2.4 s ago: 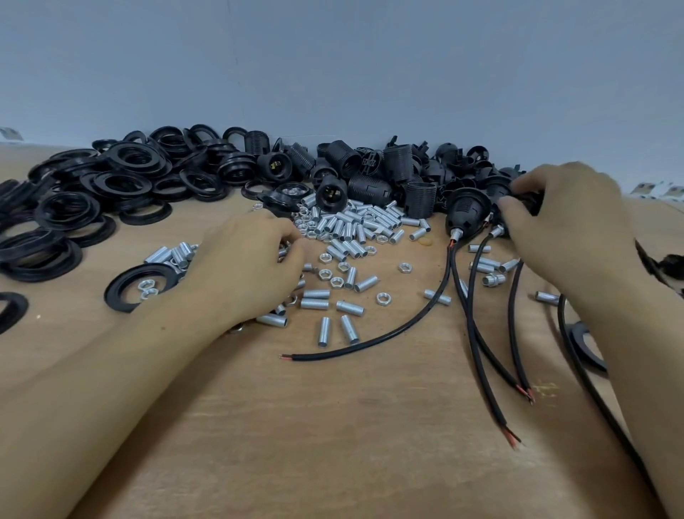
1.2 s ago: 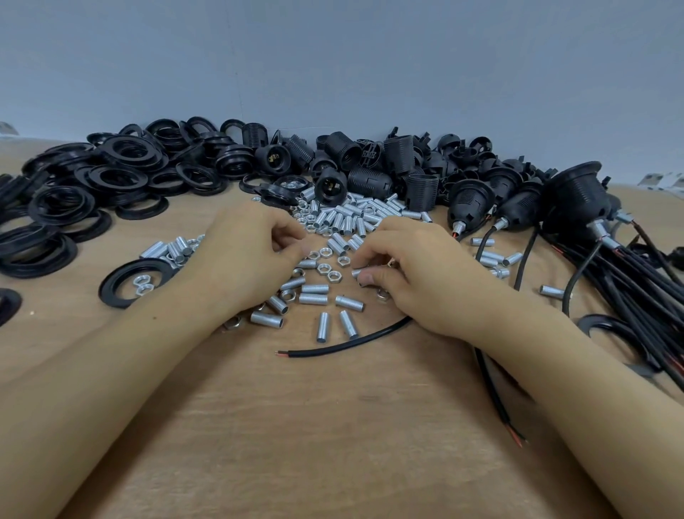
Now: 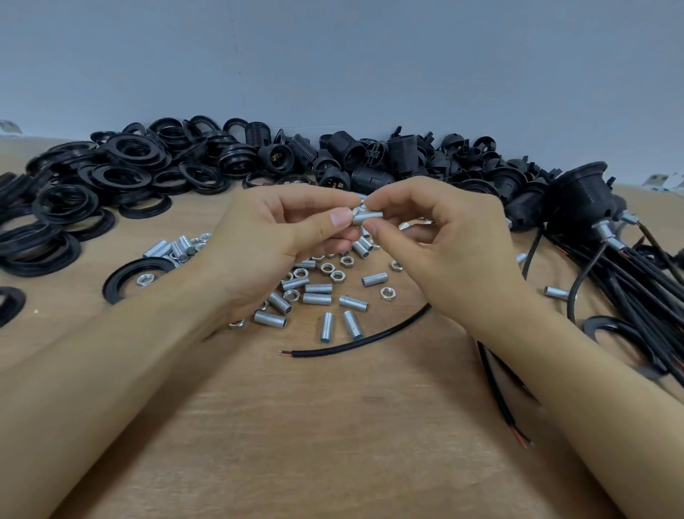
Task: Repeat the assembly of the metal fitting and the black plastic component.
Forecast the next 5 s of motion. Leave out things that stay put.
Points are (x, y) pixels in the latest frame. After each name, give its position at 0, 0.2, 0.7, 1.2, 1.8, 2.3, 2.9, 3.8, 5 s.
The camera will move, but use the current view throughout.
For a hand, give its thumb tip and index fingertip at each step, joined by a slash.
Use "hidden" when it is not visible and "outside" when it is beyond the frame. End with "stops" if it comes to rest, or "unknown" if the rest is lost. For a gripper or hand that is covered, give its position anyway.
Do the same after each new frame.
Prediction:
threaded metal tube: (368, 216) (364, 216) (352, 212) (366, 217) (363, 222) (371, 221) (367, 229) (371, 234) (395, 225)
metal hex nut: (354, 214) (351, 214) (346, 209) (353, 213) (353, 219) (362, 221) (360, 226) (361, 232) hidden
left hand: (344, 218)/(358, 203) (344, 215)/(360, 203) (341, 205)/(358, 225) (345, 224)/(357, 205) (355, 238)/(358, 210) (292, 165)/(327, 158) (232, 118)/(312, 152) (272, 134)/(335, 163) (280, 211)/(273, 179)
right hand: (370, 218)/(366, 204) (368, 213)/(365, 202) (375, 209)/(375, 216) (366, 223)/(362, 208) (361, 228)/(366, 217) (370, 224)/(368, 217) (368, 233)/(367, 230) (367, 238)/(370, 234) (393, 224)/(394, 221)

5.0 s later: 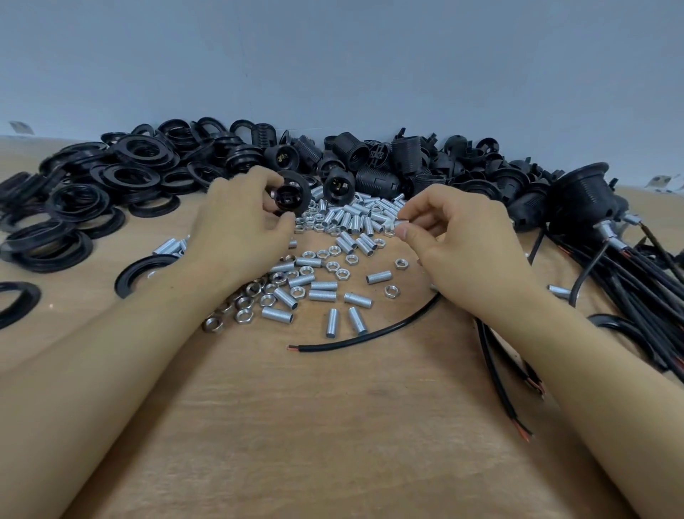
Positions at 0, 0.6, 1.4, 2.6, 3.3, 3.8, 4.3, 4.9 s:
threaded metal tube: (400, 225) (396, 227) (387, 200) (380, 208) (382, 208) (391, 213) (376, 201) (373, 203)
metal hex nut: hidden hidden (379, 200) (372, 207) (377, 208) (386, 212) (371, 200) (370, 202)
black plastic socket cap: (290, 195) (281, 194) (359, 201) (350, 204) (355, 202) (365, 208) (349, 198) (351, 201)
left hand: (286, 210)/(280, 179) (301, 214)/(289, 177) (390, 229)/(367, 181) (378, 225)/(368, 186) (376, 225)/(368, 182) (385, 242)/(376, 182) (374, 222)/(362, 171) (377, 226)/(363, 177)
right hand: (397, 223)/(398, 220) (393, 227)/(395, 225) (393, 200)/(389, 189) (385, 212)/(381, 202) (387, 209)/(388, 211) (399, 184)/(407, 241) (388, 192)/(391, 190) (383, 191)/(385, 217)

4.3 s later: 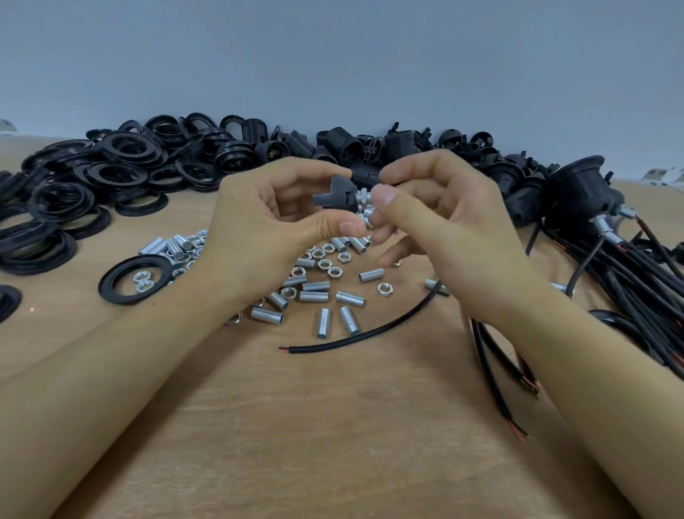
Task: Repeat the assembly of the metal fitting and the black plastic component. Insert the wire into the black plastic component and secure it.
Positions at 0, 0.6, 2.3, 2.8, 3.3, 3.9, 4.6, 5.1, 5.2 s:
threaded metal tube: (367, 197) (364, 199) hidden hidden hidden (341, 176) hidden hidden hidden
metal hex nut: (361, 196) (361, 198) hidden hidden hidden (334, 184) hidden hidden hidden
black plastic socket cap: (339, 195) (341, 197) (329, 195) (331, 203) (331, 206) (321, 194) (336, 205) stops
black two-core cable: hidden hidden hidden hidden hidden (601, 131) (491, 154) (498, 145) (501, 141)
assembled lamp socket with ring and cable: (578, 190) (578, 190) hidden hidden (678, 213) (666, 233) stops
left hand: (365, 219)/(352, 167) (368, 223)/(354, 172) (352, 208)/(346, 166) (351, 220)/(345, 181) (352, 221)/(346, 181) (357, 198)/(333, 173) (327, 157)/(364, 191) (325, 156)/(355, 194) (325, 156)/(356, 193)
right hand: (379, 188)/(382, 185) (373, 186)/(376, 213) unknown

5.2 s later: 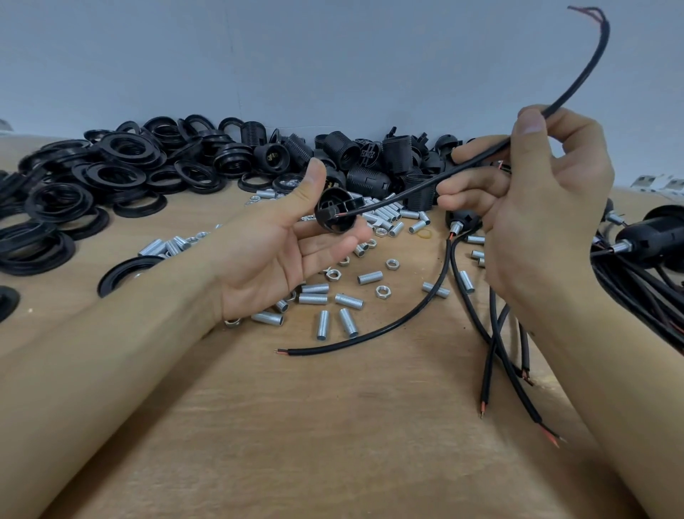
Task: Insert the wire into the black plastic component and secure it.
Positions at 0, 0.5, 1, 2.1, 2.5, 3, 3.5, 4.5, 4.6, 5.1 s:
threaded metal tube: hidden hidden hidden (313, 226) (349, 215) (393, 203) (431, 197) hidden hidden hidden
black plastic socket cap: (336, 211) (336, 215) (330, 213) (336, 216) (349, 215) (374, 219) (453, 184) (452, 239) (450, 240) hidden
black two-core cable: (497, 149) (494, 146) (489, 143) (489, 137) (482, 147) (456, 191) (398, 213) (480, 352) stops
left hand: (326, 161)/(355, 197) (326, 166)/(357, 202) (321, 161)/(352, 208) (328, 162)/(349, 213) (360, 193)/(337, 183) (359, 228)/(378, 189) (374, 229)/(373, 235) (317, 212)/(314, 216) (317, 211)/(314, 213) (347, 197)/(346, 194)
right hand: (531, 114)/(527, 121) (529, 111)/(525, 119) (526, 91)/(545, 95) (512, 101)/(518, 115) (499, 111)/(515, 134) (369, 199)/(373, 186) (453, 174)/(446, 163) (438, 199)/(417, 191) (436, 199)/(418, 194) (455, 169)/(434, 166)

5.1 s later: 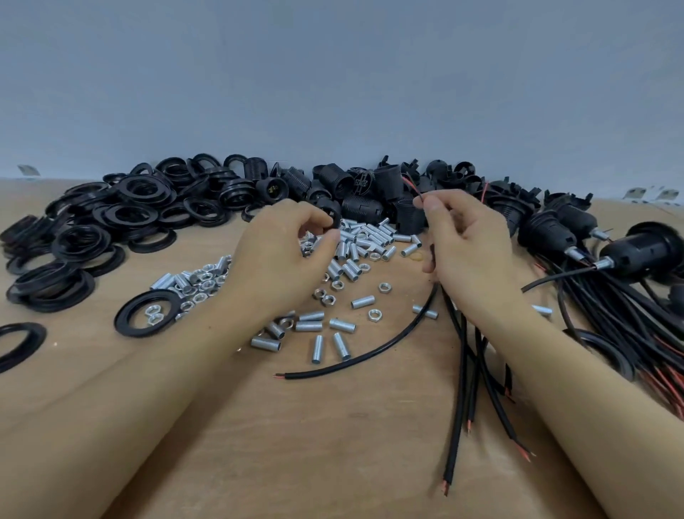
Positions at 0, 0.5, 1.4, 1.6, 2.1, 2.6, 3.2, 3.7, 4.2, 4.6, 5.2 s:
black plastic socket cap: hidden hidden (412, 281) (402, 278) (396, 268) (398, 267) (394, 275) (383, 284) (393, 277) (390, 275) (382, 290)
black two-core cable: (463, 369) (463, 370) (451, 391) (447, 391) (448, 414) (447, 410) (451, 430) (458, 432) (462, 422) (472, 425) (504, 462)
black threaded socket body: (335, 180) (337, 173) (302, 251) (305, 251) (301, 254) (307, 257) (307, 257) (304, 259) (306, 262) (309, 264) (307, 269)
left hand: (337, 228)/(336, 226) (346, 185)/(329, 175) (301, 224)/(329, 236) (303, 212)/(331, 241) (299, 200)/(332, 250) (303, 199)/(346, 249) (296, 198)/(344, 254) (296, 200)/(325, 267) (298, 199)/(328, 272) (301, 201)/(332, 272) (303, 207)/(328, 275)
right hand: (434, 199)/(415, 198) (422, 213)/(413, 220) (360, 233)/(359, 234) (351, 234)/(345, 237) (341, 240)/(340, 257) (348, 242)/(356, 263) (345, 249)/(359, 266) (326, 256)/(326, 263) (335, 257)/(340, 274) (336, 260)/(345, 278) (328, 273)/(340, 290)

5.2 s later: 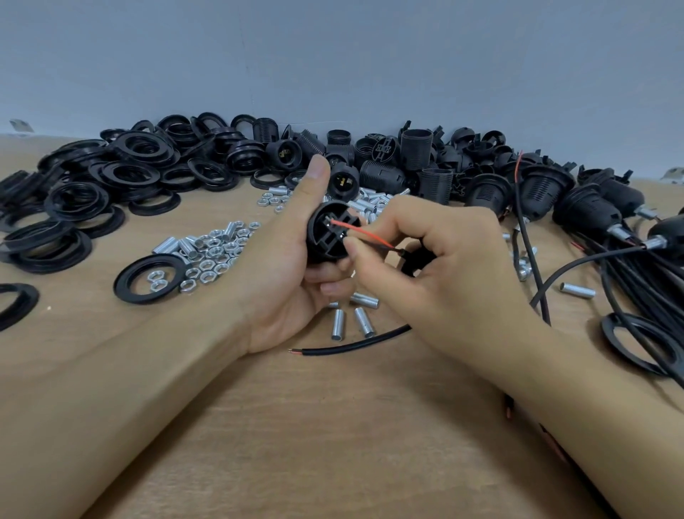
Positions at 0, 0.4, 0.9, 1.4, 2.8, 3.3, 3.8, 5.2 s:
black plastic socket cap: (418, 259) (424, 247) hidden hidden (439, 232) (417, 264) (452, 230) (435, 244)
black two-core cable: (566, 458) (538, 424) (509, 390) (513, 394) (502, 389) (519, 392) (549, 405) (555, 415)
black threaded socket body: (332, 231) (336, 224) (348, 224) (331, 215) (335, 226) (341, 220) (338, 227) (340, 236)
left hand: (329, 160)/(355, 240) (323, 154)/(365, 238) (354, 213)/(369, 197) (357, 228)/(355, 197) (342, 196)/(357, 204) (347, 181)/(369, 213) (336, 156)/(357, 224) (337, 163)/(352, 230)
right hand: (356, 238)/(369, 257) (366, 219)/(381, 242) (382, 202)/(394, 227) (377, 211)/(383, 239) (375, 209)/(385, 218) (385, 192)/(390, 189) (384, 196)/(367, 176) (380, 226)/(373, 238)

